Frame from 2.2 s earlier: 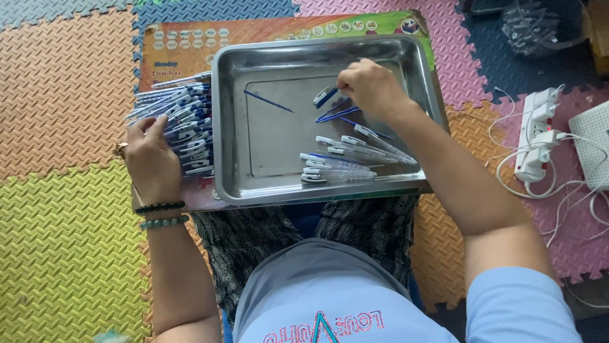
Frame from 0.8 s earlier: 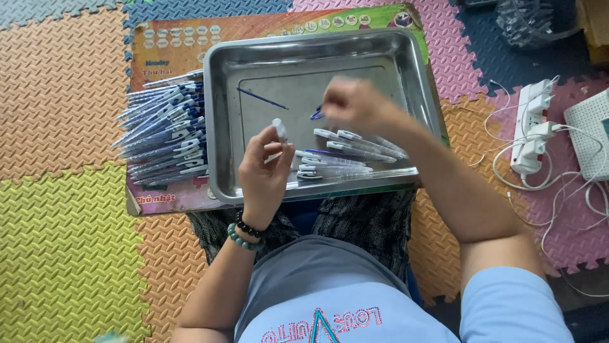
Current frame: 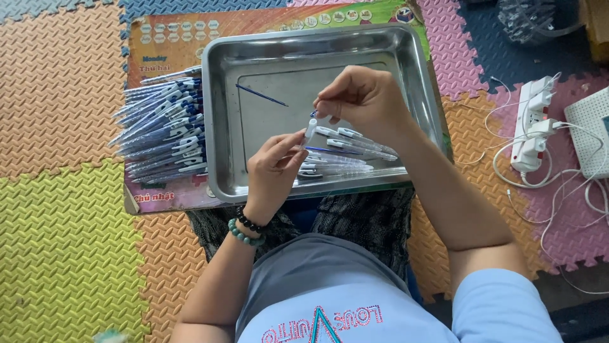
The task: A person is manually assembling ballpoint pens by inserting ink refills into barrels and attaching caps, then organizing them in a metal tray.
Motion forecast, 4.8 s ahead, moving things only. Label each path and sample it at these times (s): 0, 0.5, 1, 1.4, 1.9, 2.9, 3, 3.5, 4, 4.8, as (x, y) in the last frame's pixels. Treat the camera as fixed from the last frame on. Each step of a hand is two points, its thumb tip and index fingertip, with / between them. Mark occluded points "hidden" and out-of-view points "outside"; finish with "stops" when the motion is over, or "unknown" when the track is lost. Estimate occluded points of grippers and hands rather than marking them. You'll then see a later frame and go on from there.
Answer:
clear pen barrel with white clip: (307, 136) (298, 134) (286, 131) (284, 134) (271, 131) (267, 132) (266, 133) (266, 132) (281, 128) (298, 132)
blue ink refill: (330, 151) (330, 151) (330, 151) (330, 149) (335, 148) (342, 147) (342, 147) (326, 136) (324, 137) (327, 69)
clear pen barrel with white clip: hidden hidden (399, 130) (386, 121) (386, 121) (386, 121) (386, 121) (386, 121) (386, 121) hidden
clear pen barrel with white clip: (367, 142) (367, 142) (380, 125) (366, 135) stops
clear pen barrel with white clip: (348, 139) (348, 139) (358, 118) (334, 124) stops
bunch of clear pen barrels: (335, 165) (335, 165) (335, 165) (330, 163) (341, 135) (329, 153) stops
left hand: (306, 153)/(301, 129) (301, 149)/(294, 126) (292, 146)/(282, 122) (290, 145)/(279, 123) (276, 139)/(266, 117) (271, 139)/(262, 115) (271, 140)/(261, 115) (275, 137)/(259, 112) (288, 141)/(280, 120) (298, 151)/(295, 129)
right hand: (316, 109)/(320, 98) (319, 106)/(319, 98) (368, 127)/(363, 113) (344, 173)/(341, 157) (357, 151)/(358, 149) (327, 135)/(326, 131) (325, 136)/(323, 133) (332, 132)/(333, 131) (330, 135)/(332, 135) (329, 64)/(341, 29)

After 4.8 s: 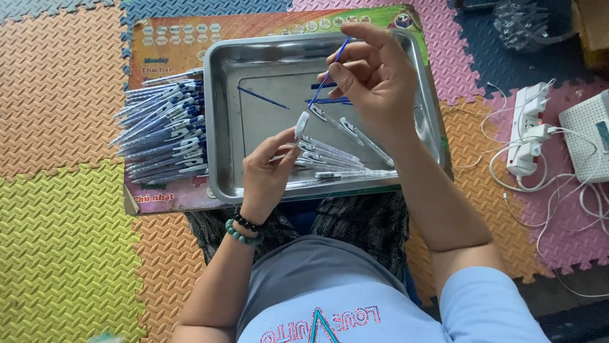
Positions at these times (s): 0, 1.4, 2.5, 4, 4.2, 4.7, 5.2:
clear pen barrel with white clip: (299, 133) (290, 130) (301, 131) (300, 130) (302, 130) (316, 126) (327, 138)
dark blue pen cap: (323, 86) (316, 84) (312, 98) (310, 107) (312, 108) (336, 110) (359, 134)
left hand: (299, 152)/(296, 130) (297, 149)/(288, 124) (302, 152)/(299, 129) (300, 150)/(296, 124) (302, 150)/(299, 125) (295, 146)/(294, 122) (239, 137)/(240, 130)
right hand: (331, 67)/(343, 33) (318, 85)/(322, 85) (316, 85)/(314, 77) (310, 108)/(312, 108) (313, 107)/(314, 108) (340, 104)/(336, 102) (432, 108)/(441, 90)

